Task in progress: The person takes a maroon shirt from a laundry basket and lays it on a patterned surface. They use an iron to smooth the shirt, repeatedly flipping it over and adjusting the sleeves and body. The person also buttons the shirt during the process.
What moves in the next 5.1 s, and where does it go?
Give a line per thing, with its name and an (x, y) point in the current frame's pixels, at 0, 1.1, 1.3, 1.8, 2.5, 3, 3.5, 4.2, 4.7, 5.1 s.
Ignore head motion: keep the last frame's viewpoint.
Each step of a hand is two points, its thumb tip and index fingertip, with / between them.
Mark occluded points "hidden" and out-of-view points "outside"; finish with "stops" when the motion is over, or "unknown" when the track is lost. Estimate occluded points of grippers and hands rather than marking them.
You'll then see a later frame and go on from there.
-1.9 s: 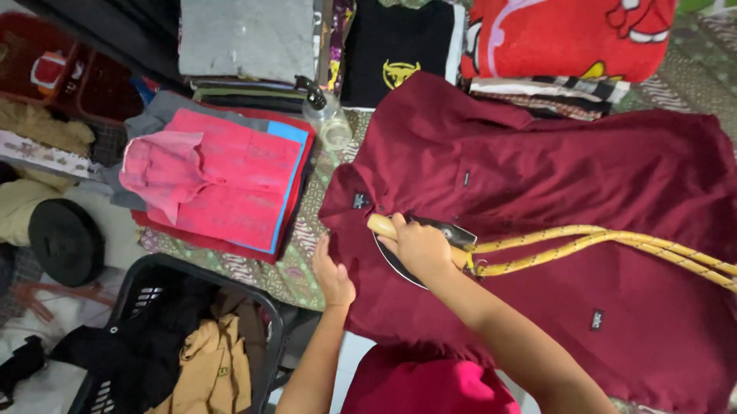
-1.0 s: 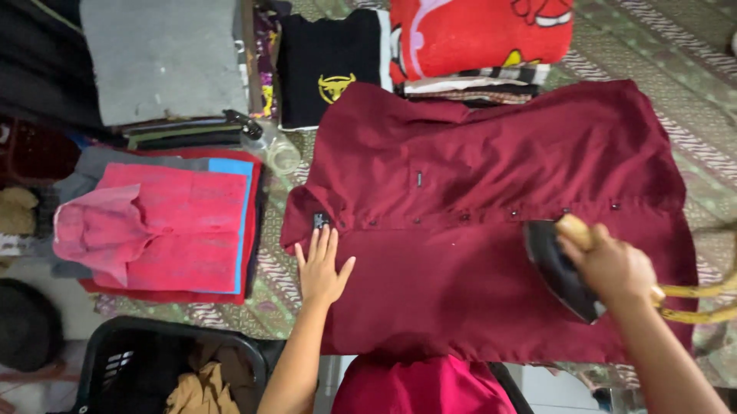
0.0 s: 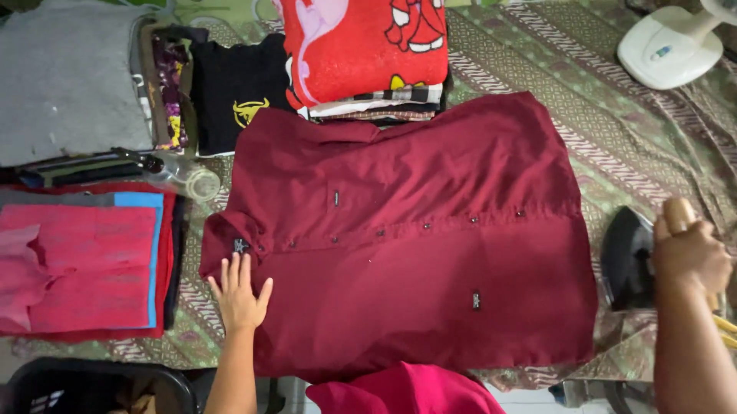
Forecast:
maroon button-up shirt: (403, 232) (407, 239) (412, 260) (405, 261) (407, 252) (408, 248) (412, 253) stops
iron with wooden handle and yellow hoses: (651, 259) (649, 240) (649, 240) (649, 240) (649, 240) (649, 240) (649, 240) (649, 240) (649, 240) (668, 244)
left hand: (269, 281)/(245, 256) (215, 285)/(208, 273) (215, 318)/(204, 303) (213, 303)/(168, 278) (278, 139)/(272, 131) (254, 144)/(237, 141) (246, 189)/(237, 194) (345, 236)/(326, 205) (353, 236)/(331, 206) (386, 235)/(367, 204)
right hand: (663, 219)/(694, 244) (574, 218)/(586, 221) (584, 253)/(600, 259) (572, 215)/(607, 216) (524, 149)/(532, 152) (527, 146)/(543, 145) (547, 151)/(557, 157) (504, 208)/(529, 179) (598, 164)/(629, 150) (670, 192)/(706, 222)

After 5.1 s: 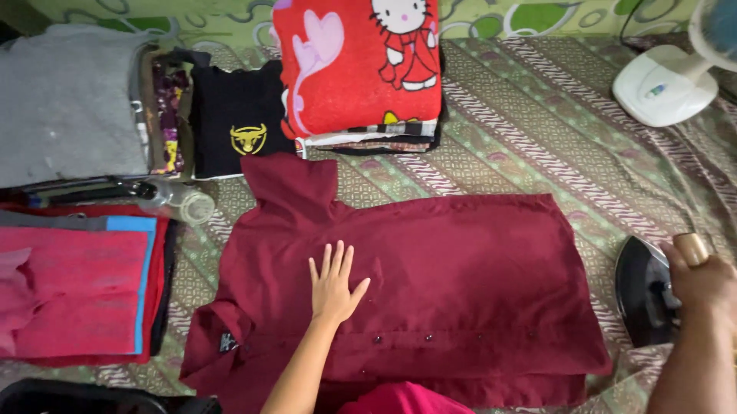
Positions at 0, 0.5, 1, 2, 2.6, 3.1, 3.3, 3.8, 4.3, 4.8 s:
iron with wooden handle and yellow hoses: (662, 292) (533, 264) (477, 232) (547, 261) (421, 282) (376, 265) (369, 258) (431, 227) (560, 234) (502, 283)
left hand: (366, 280)/(348, 248) (358, 282)/(339, 249) (350, 290)/(338, 255) (347, 291)/(335, 254) (316, 289)/(298, 261) (287, 297)/(278, 268) (285, 299)/(277, 269) (296, 294)/(282, 270) stops
right hand: (662, 246)/(700, 279) (554, 263)/(506, 237) (451, 195)/(482, 201) (509, 251)/(543, 238) (372, 295)/(396, 284) (318, 287)/(334, 260) (309, 270)/(331, 251) (398, 206)/(416, 204) (529, 194)/(569, 211) (463, 303)/(488, 284)

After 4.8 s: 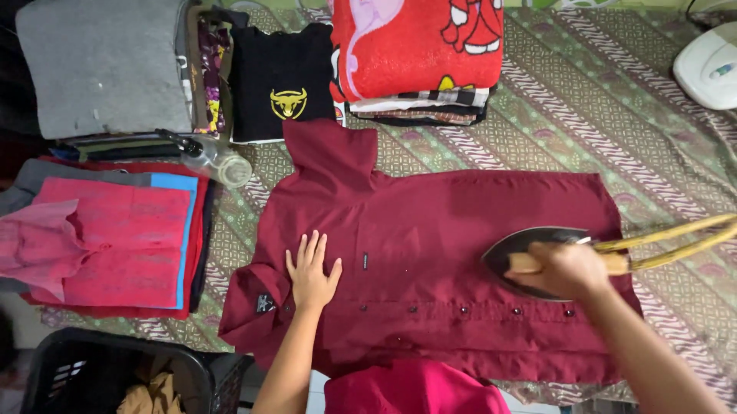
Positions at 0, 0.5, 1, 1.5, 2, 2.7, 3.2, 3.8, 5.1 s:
iron with wooden handle and yellow hoses: (547, 263) (418, 256) (333, 245) (285, 240) (257, 239) (397, 253) (421, 209) (573, 210) (600, 244)
left hand: (338, 262)/(324, 237) (318, 263)/(298, 237) (255, 274)/(244, 271) (248, 275)/(232, 271) (250, 276)/(232, 274) (294, 234)/(287, 212) (322, 232)/(307, 213) (404, 253)/(394, 221) (399, 248)/(399, 225)
right hand: (515, 278)/(542, 260) (391, 256)/(418, 242) (302, 250)/(323, 232) (264, 253)/(277, 233) (231, 228)/(252, 210) (382, 258)/(403, 243) (404, 185)/(435, 180) (567, 168)/(597, 182) (557, 228)/(590, 219)

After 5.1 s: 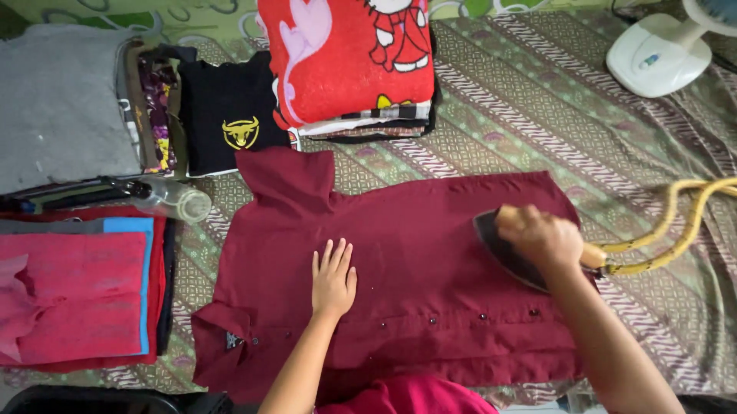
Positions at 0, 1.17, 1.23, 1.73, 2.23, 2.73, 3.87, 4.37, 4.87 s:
maroon button-up shirt: (403, 282) (403, 282) (403, 282) (403, 282) (403, 282) (400, 283) (340, 89) (396, 251) (396, 255)
iron with wooden handle and yellow hoses: (530, 247) (424, 200) (439, 201) (590, 218) (619, 224) stops
left hand: (353, 269)/(351, 246) (353, 270)/(352, 248) (353, 270)/(352, 249) (351, 270)/(348, 249) (333, 270)/(324, 248) (234, 314)/(209, 314) (53, 72)/(6, 55) (237, 354)/(227, 324) (261, 317)/(234, 302)
right hand: (500, 233)/(529, 221) (382, 188)/(409, 176) (399, 181)/(425, 174) (587, 170)/(622, 194) (578, 210)/(614, 197) (570, 297)/(584, 307) unknown

